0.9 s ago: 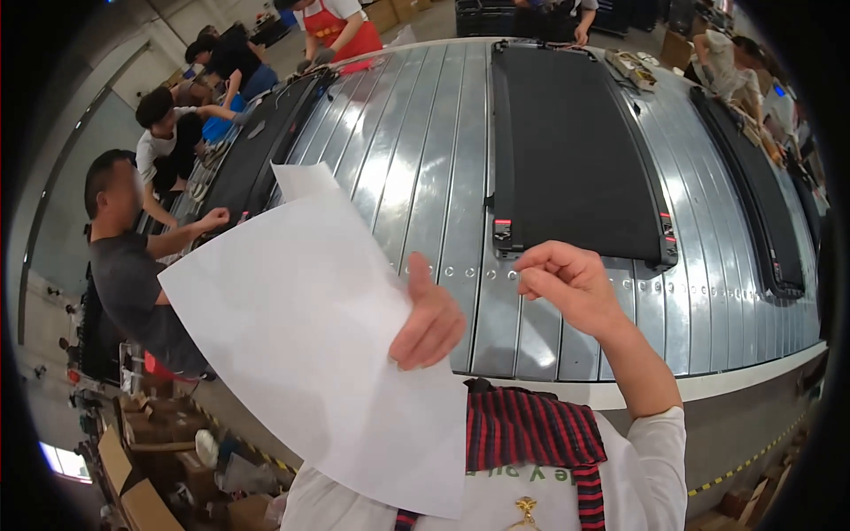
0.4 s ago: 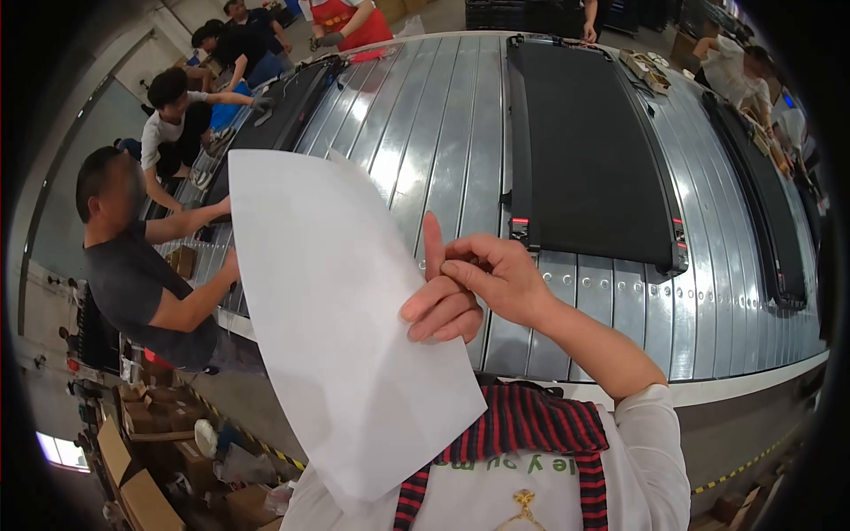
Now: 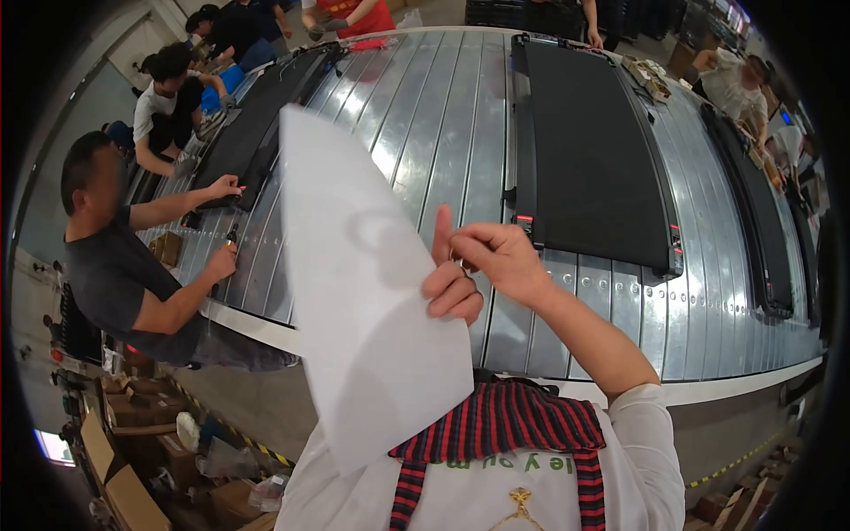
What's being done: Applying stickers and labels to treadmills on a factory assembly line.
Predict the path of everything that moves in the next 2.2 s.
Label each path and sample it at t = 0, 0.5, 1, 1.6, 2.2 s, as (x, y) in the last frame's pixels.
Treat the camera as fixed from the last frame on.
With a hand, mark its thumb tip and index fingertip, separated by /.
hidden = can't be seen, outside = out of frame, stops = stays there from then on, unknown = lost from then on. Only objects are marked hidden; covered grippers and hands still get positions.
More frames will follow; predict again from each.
bunch of white-backed sticker sheets: (365, 299) (460, 229) (458, 249) (459, 224) (523, 293)
left hand: (413, 257)/(450, 229) (439, 242)/(439, 233) (414, 218)/(427, 211) (449, 261)/(454, 260) (522, 275)/(521, 269)
right hand: (457, 242)/(449, 250) (550, 220)/(558, 202) (534, 240)/(538, 219) (480, 249)/(481, 229) (531, 280)/(528, 264)

